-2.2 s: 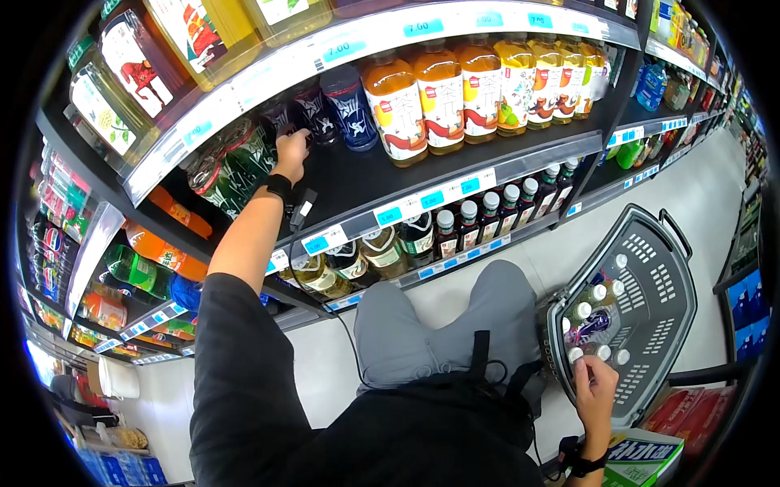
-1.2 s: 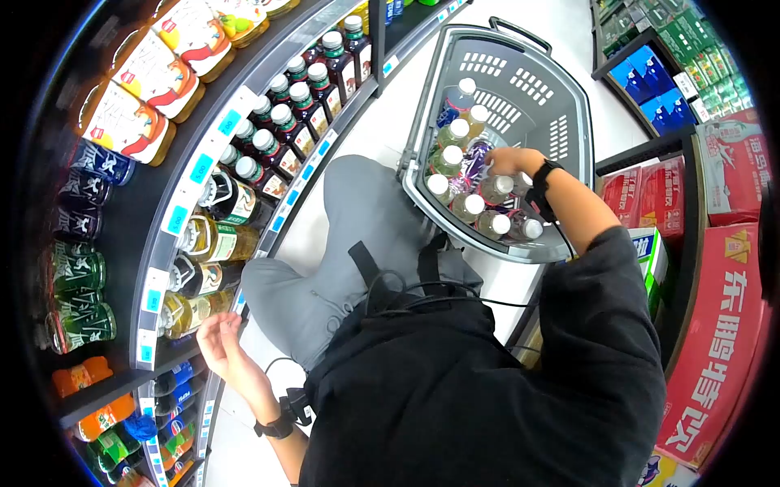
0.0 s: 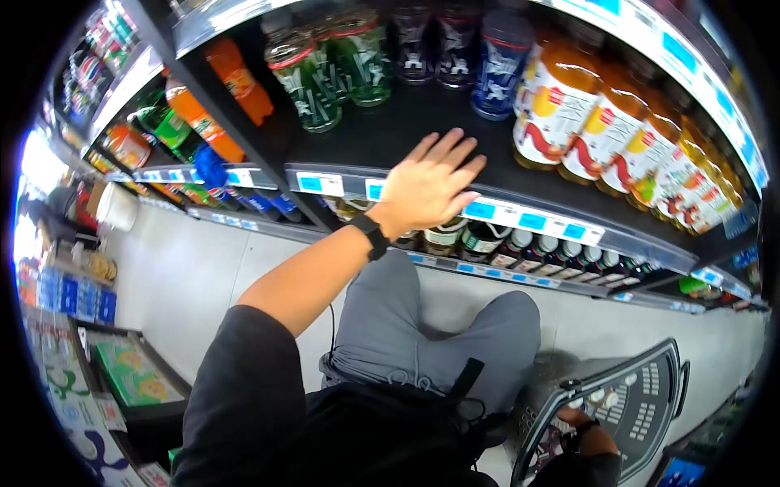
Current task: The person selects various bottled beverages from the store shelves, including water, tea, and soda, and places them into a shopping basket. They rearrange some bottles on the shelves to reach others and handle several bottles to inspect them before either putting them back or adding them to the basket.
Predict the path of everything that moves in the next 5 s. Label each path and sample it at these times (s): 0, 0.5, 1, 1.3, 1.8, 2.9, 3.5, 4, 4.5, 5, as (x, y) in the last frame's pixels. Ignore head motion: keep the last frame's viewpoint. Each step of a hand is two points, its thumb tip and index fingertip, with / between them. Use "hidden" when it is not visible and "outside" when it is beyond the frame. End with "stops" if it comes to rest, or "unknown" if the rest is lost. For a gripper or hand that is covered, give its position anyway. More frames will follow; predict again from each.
purple-label sports drink bottle: hidden hidden hidden hidden (645, 452) (405, 65) stops
left hand: (473, 192)/(482, 156) (473, 192)/(476, 158) (472, 191)/(478, 156) (470, 190)/(479, 156) (491, 206)/(508, 171) (405, 207)/(402, 191) (423, 178)/(421, 166) (457, 168)/(457, 142) (463, 176)/(464, 150) unknown
right hand: (548, 413)/(548, 403) (549, 397)/(548, 384) (555, 416)/(553, 397) (567, 431)/(571, 407) (622, 484)/(668, 441) (369, 32)/(401, 19) (398, 62)/(426, 17) (615, 389)/(611, 394) (604, 399)/(618, 391) (615, 396)/(623, 404)

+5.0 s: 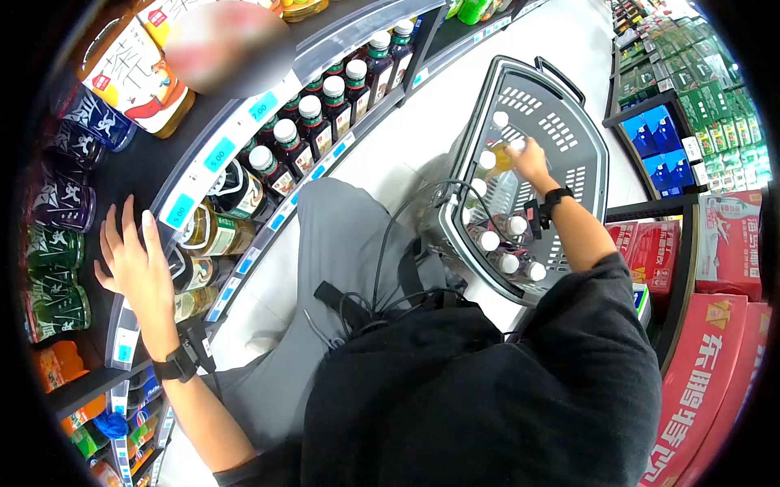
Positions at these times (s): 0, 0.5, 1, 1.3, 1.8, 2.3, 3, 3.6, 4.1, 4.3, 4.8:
orange-label sports drink bottle: (503, 157) (552, 74) (94, 216) (130, 285) (248, 304) (294, 299) (306, 290) stops
blue-label sports drink bottle: (496, 127) (496, 127) (496, 127) (496, 127) (496, 127) (496, 127) (496, 127) (504, 121) (514, 115) (549, 72) (65, 331)
right hand: (506, 146)/(523, 141) (617, 34)/(618, 33) unknown

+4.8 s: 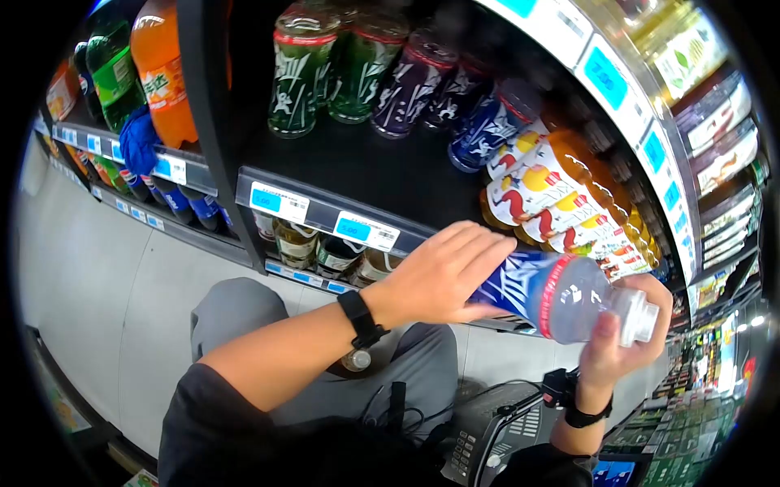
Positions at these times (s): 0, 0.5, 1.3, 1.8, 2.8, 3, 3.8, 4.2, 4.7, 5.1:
blue-label sports drink bottle: (555, 296) (503, 135) (507, 146) (491, 159) (496, 141) (504, 147) (498, 151) stops
green-label sports drink bottle: hidden hidden hidden hidden hidden (540, 415) (570, 250) (463, 120) (360, 72) (353, 80)
left hand: (495, 304)/(515, 239) (487, 178)/(458, 133) (480, 180)/(477, 140) (478, 176)/(467, 139) (477, 177)/(474, 139) (478, 181)/(479, 143) (495, 266)/(510, 213) (456, 168)/(425, 109) (383, 107)/(338, 60) (370, 103)/(340, 62)
right hand: (590, 314)/(631, 278) (514, 296)/(539, 261) (489, 298)/(524, 251) (571, 415)/(568, 416) (515, 412)/(520, 407) (548, 409)/(555, 412) (593, 236)/(619, 219) (546, 247)/(593, 207) (590, 369)/(595, 361) (542, 410)/(539, 412)

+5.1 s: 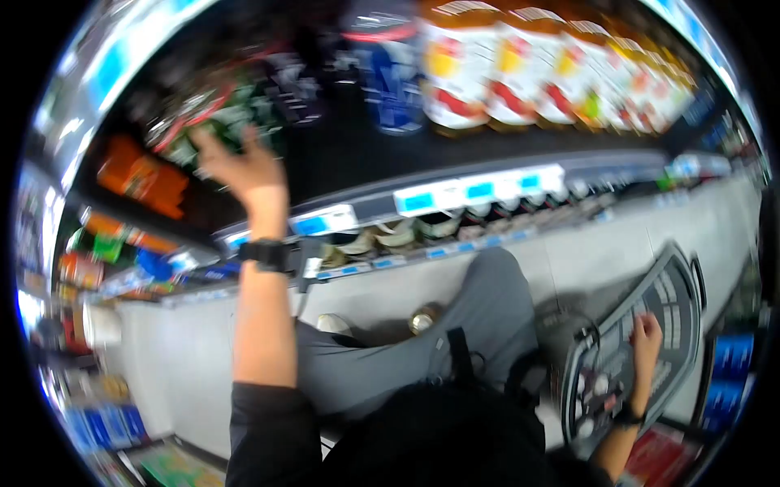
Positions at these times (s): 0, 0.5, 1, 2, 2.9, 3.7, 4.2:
green-label sports drink bottle: hidden (590, 343) (599, 339) (361, 227) (175, 165) (184, 178) (184, 178)
left hand: (251, 125)/(203, 122) (235, 122)/(202, 130) (239, 122)/(203, 127) (354, 199)/(275, 166) (198, 178)/(150, 186) (329, 142)/(316, 114) (330, 130)/(313, 104)
right hand: (638, 316)/(636, 319) (605, 327)/(605, 327) (604, 337)/(613, 331) (315, 345)/(244, 273) (539, 282)/(547, 260) (653, 311)/(650, 322) (566, 365)/(569, 357)

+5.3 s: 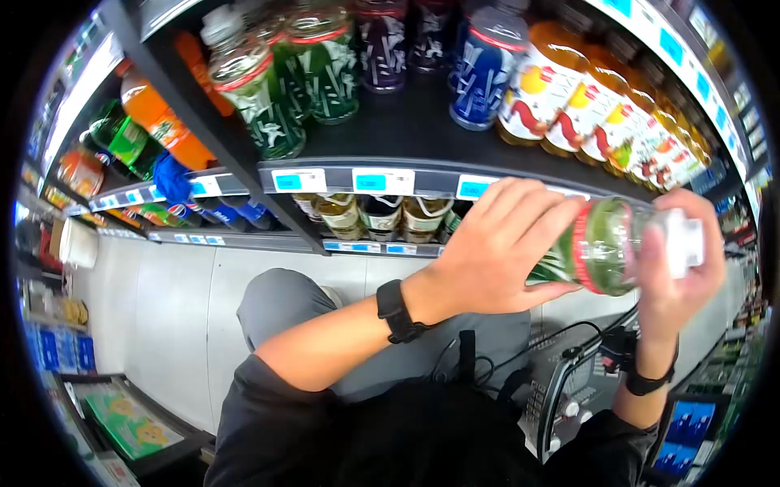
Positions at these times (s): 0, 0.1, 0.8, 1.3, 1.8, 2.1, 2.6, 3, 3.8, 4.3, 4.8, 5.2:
green-label sports drink bottle: (591, 247) (562, 214) (316, 61) (296, 88) stops
purple-label sports drink bottle: (587, 414) (587, 414) (587, 414) (587, 414) (587, 414) (587, 414) (584, 413) (609, 384) (618, 242) (471, 133) (431, 51) (433, 43)
left hand: (560, 279)/(568, 192) (539, 242)/(535, 161) (345, 81)/(278, 52) (326, 87)/(345, 62) (369, 111)/(386, 109) (408, 117)/(413, 110) (413, 114)/(413, 107) (423, 118)/(425, 112) (531, 266)/(550, 193) (484, 142)/(434, 73) (453, 78)/(416, 44) (450, 68)/(420, 49)
right hand: (641, 225)/(665, 200) (583, 217)/(632, 167) (616, 252)/(625, 235) (634, 283)/(635, 278) (672, 334)/(667, 333) (632, 352)/(628, 356) (581, 404)/(585, 410) (619, 381)/(626, 382) (643, 251)/(667, 248) (570, 208)/(626, 141) (668, 309)/(680, 298) (668, 332)/(671, 328)

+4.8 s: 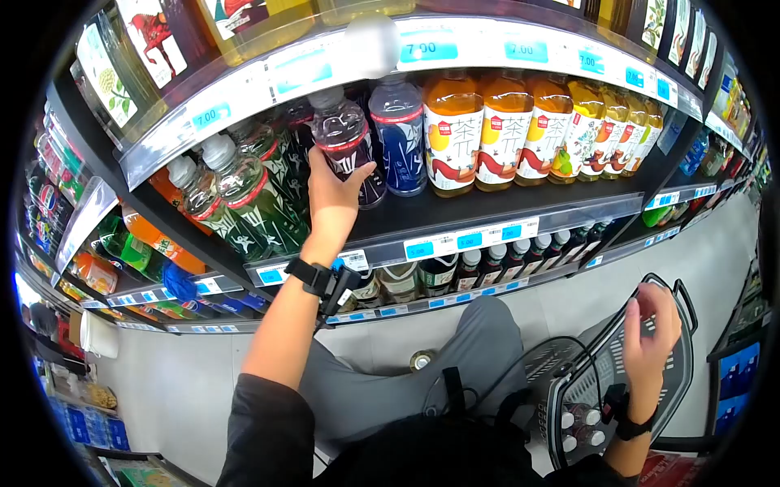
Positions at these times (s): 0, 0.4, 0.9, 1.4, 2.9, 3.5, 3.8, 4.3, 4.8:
purple-label sports drink bottle: (347, 144) (354, 131) (337, 141) (307, 135) (358, 140) stops
purple-label sports drink bottle: (590, 411) (590, 411) (590, 411) (587, 407) (384, 217) (318, 146) (313, 175) (339, 148) (320, 136)
left hand: (371, 162)/(335, 142) (372, 149)/(345, 140) (377, 168)/(368, 146) (352, 170)/(347, 158) (402, 219)/(362, 175) (347, 162)/(304, 150) (326, 156)/(309, 152) (364, 168)/(336, 148) (376, 173)/(349, 147)
right hand: (632, 302)/(641, 287) (650, 321)/(653, 315) (646, 337)/(648, 333) (600, 403)/(605, 398) (403, 245)/(379, 214) (647, 297)/(646, 302) (625, 364)/(626, 366) (562, 425)/(565, 415) (558, 430)/(557, 418)

